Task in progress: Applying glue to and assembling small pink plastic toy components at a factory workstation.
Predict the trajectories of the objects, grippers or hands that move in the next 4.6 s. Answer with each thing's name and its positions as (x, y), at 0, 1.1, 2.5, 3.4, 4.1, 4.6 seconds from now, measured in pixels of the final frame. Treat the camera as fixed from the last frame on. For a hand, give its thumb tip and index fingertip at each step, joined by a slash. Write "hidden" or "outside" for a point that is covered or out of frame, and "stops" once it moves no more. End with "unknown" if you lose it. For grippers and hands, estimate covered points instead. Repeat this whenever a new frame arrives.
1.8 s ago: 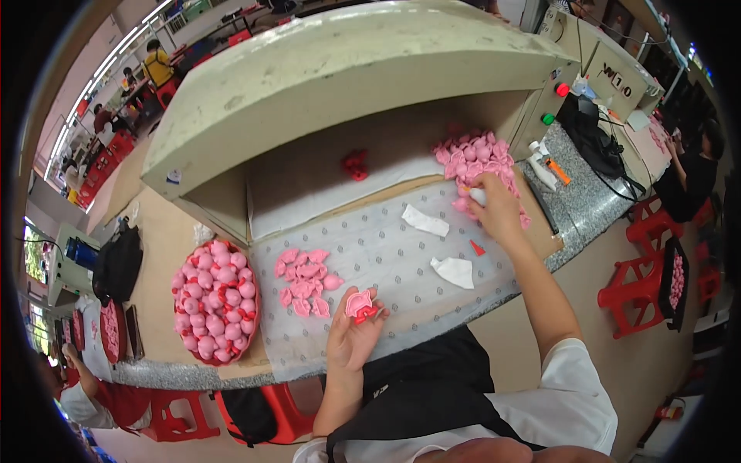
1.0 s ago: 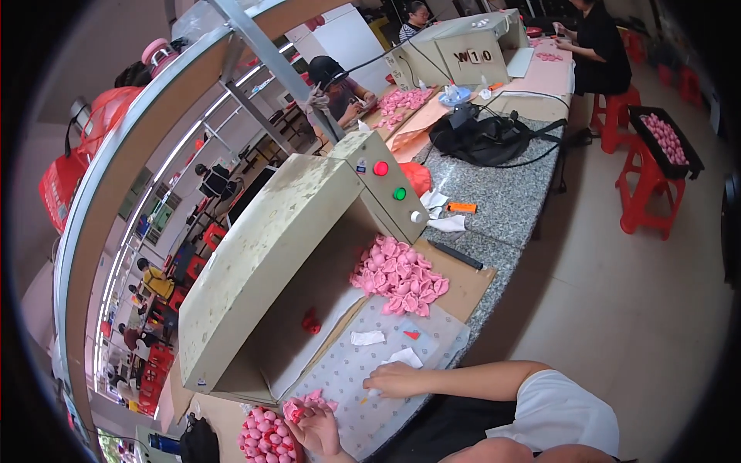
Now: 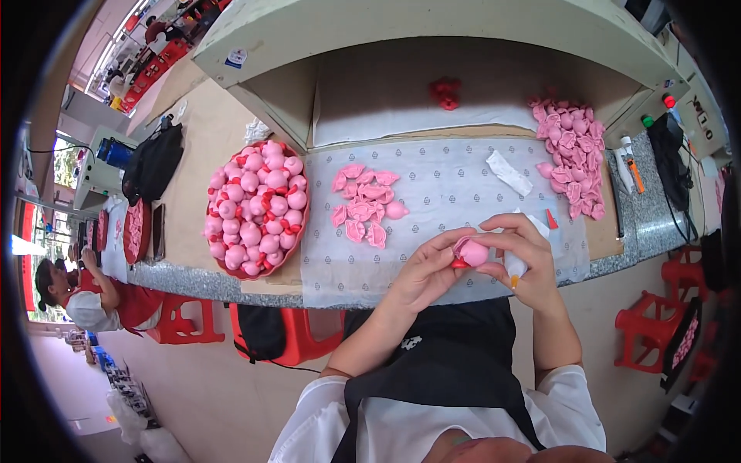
glue bottle with orange nozzle: (515, 263) (507, 269) (490, 289) (491, 292) (502, 290) (510, 282)
pink toy half with red feet: (463, 252) (469, 270) (457, 276) (453, 282) (449, 282) (462, 279)
pink toy half shell: (475, 252) (477, 270) (466, 275) (459, 282) (454, 282) (466, 280)
left hand: (448, 250)/(470, 229) (466, 283)/(466, 232) (464, 290)/(465, 265) (443, 287)/(448, 275) (435, 287)/(441, 276) (452, 288)/(455, 275)
right hand: (478, 270)/(481, 237) (478, 287)/(470, 254) (457, 286)/(472, 263) (449, 299)/(466, 272) (461, 295)/(473, 287) (474, 289)/(484, 281)

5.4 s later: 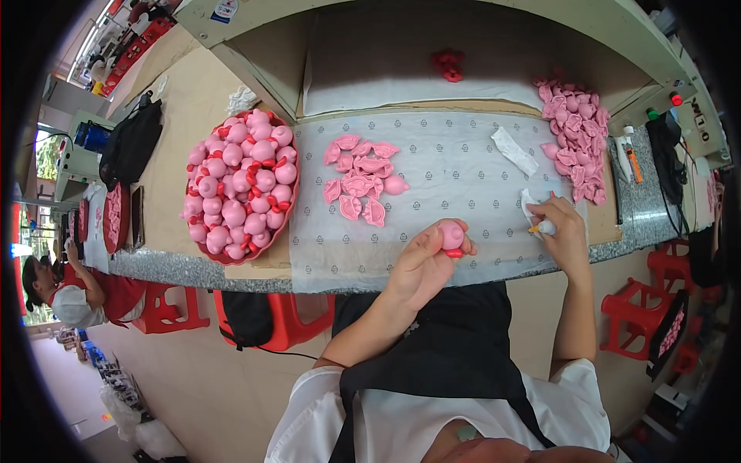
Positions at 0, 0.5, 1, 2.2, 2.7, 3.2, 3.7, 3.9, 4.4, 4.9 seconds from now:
glue bottle with orange nozzle: (545, 228) (498, 242) (561, 226) (543, 240) (510, 251) (509, 262) (507, 268) (501, 278) (511, 281) (501, 284)
pink toy half with red feet: (450, 238) (450, 239) (456, 235) (451, 241) (464, 256) (461, 255) (458, 257) (461, 256) (467, 267) (462, 274)
pink toy half shell: (452, 234) (452, 237) (456, 229) (456, 239) (470, 254) (466, 254) (464, 259) (465, 258) (473, 268) (467, 273)
crumpled white tissue: (530, 206) (458, 235) (531, 209) (500, 193) stops
left hand: (431, 232)/(463, 226) (438, 228)/(463, 226) (436, 225)/(469, 225) (468, 254)/(455, 226) (475, 267)/(463, 244) (470, 261)/(463, 238) (458, 272)/(459, 244) (451, 268)/(457, 243) (475, 286)/(472, 258) (465, 281)/(463, 269)
right hand: (543, 227)/(536, 209) (463, 246)/(465, 223) (541, 211)/(538, 201) (512, 234)/(524, 214) (472, 262)/(477, 245) (470, 259)/(475, 250) (468, 282)/(475, 245) (457, 280)/(471, 248) (470, 283)/(485, 255) (467, 289)/(475, 261)

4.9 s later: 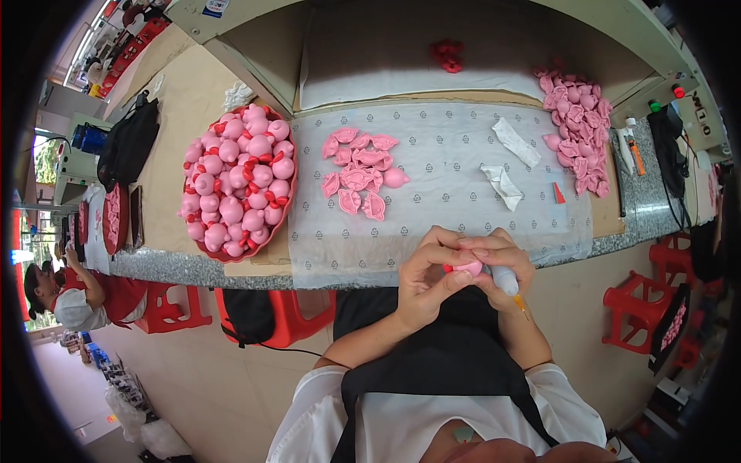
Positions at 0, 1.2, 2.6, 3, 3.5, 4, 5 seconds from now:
glue bottle with orange nozzle: (505, 279) (507, 261) (506, 233) (518, 242) (524, 226) (526, 222) (539, 231)
pink toy half with red feet: (464, 269) (471, 244) (448, 216) (467, 229) (212, 166) hidden hidden
pink toy half shell: (470, 267) (475, 244) (447, 213) (468, 229) (213, 165) hidden hidden
left hand: (467, 276)/(466, 263) (464, 252)/(465, 222) (425, 216)/(436, 196) (449, 232)/(451, 215) (234, 168)/(215, 155) (382, 93)/(380, 63) (453, 60)/(450, 52)
right hand: (470, 284)/(478, 255) (467, 261)/(483, 236) (469, 232)/(479, 210) (473, 240)/(483, 227) (494, 223)/(497, 206) (499, 221)/(503, 208) (512, 227)/(515, 213)

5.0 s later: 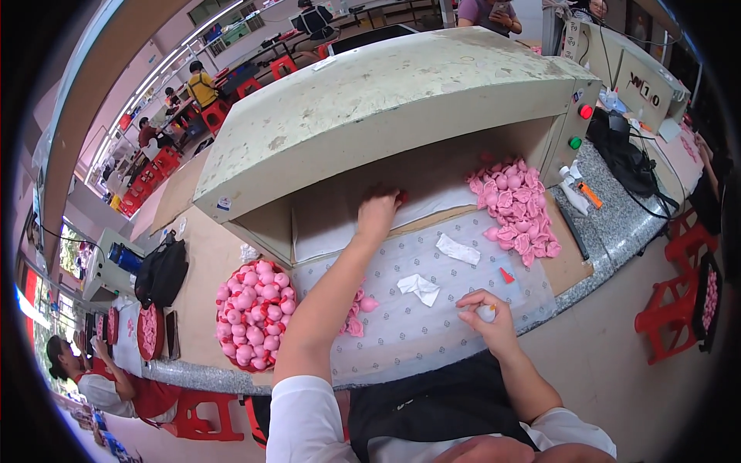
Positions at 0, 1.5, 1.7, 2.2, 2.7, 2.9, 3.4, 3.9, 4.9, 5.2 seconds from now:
glue bottle with orange nozzle: (486, 313) (452, 318) (452, 319) (451, 328) (448, 337) (451, 335) (449, 327) (460, 321) (440, 364) (441, 365)
pink toy half shell: hidden (399, 308) (415, 314) (418, 321) (418, 333) (420, 332) (420, 337) (396, 333) (412, 340) (413, 340)
red toy feet piece: hidden (424, 312) (428, 312) (429, 318) (429, 331) (431, 331) (427, 344) (402, 344) (409, 353) (410, 353)
left hand: (398, 199)/(395, 193) (400, 310)/(394, 293) (413, 317)/(408, 302) (414, 328)/(410, 316) (417, 333)/(414, 327) (420, 330)/(416, 325) (419, 358)/(415, 329) (384, 347)/(395, 323) (393, 348)/(414, 330) (393, 347)/(415, 330)
right hand: (461, 317)/(461, 307) (424, 320)/(426, 302) (425, 320)/(426, 304) (425, 326)/(425, 308) (422, 340)/(422, 327) (424, 340)/(426, 327) (428, 340)/(427, 329) (452, 332)/(456, 303) (422, 384)/(451, 356) (422, 384)/(449, 357)

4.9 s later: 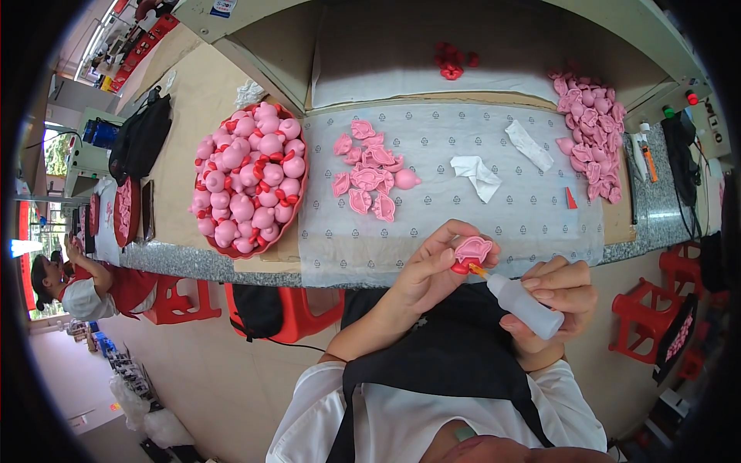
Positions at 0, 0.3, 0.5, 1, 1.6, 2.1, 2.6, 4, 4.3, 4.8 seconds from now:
glue bottle with orange nozzle: (524, 306) (523, 306) (523, 305) (528, 308) (524, 307) (521, 307) (522, 305) (541, 298) (548, 299) (546, 295)
red toy feet piece: (465, 266) (465, 266) (466, 267) (469, 267) (468, 269) (471, 269) (473, 268) (475, 268) (480, 267) (484, 262)
left hand: (447, 255)/(475, 234) (448, 254)/(474, 233) (449, 253)/(475, 235) (452, 256)/(477, 235) (452, 256)/(477, 236) (453, 257)/(476, 238) (455, 257)/(477, 238) (456, 261)/(476, 233) (457, 261)/(478, 232) (462, 261)/(476, 227)
right hand: (492, 326)/(542, 298) (488, 325)/(539, 299) (487, 327)/(539, 299) (492, 330)/(543, 300) (488, 325)/(543, 300) (480, 323)/(537, 300) (481, 322)/(538, 300) (504, 310)/(552, 296) (515, 309)/(563, 294) (512, 305)/(560, 291)

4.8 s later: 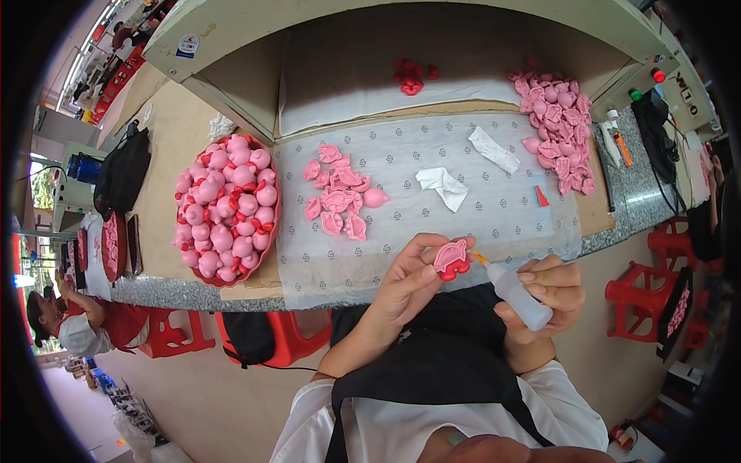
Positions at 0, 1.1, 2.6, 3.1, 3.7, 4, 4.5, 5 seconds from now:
glue bottle with orange nozzle: (519, 295) (510, 298) (519, 304) (505, 305) (508, 310) (504, 305) (497, 308) (498, 308)
left hand: (433, 271)/(444, 236) (432, 267)/(443, 231) (423, 261)/(438, 227) stops
right hand: (485, 308)/(531, 290) (475, 312)/(523, 293) (490, 322)/(537, 295) (472, 325)/(517, 297) (478, 332)/(526, 302) (471, 325)/(516, 299) (462, 329)/(506, 303) (464, 327)/(507, 300)

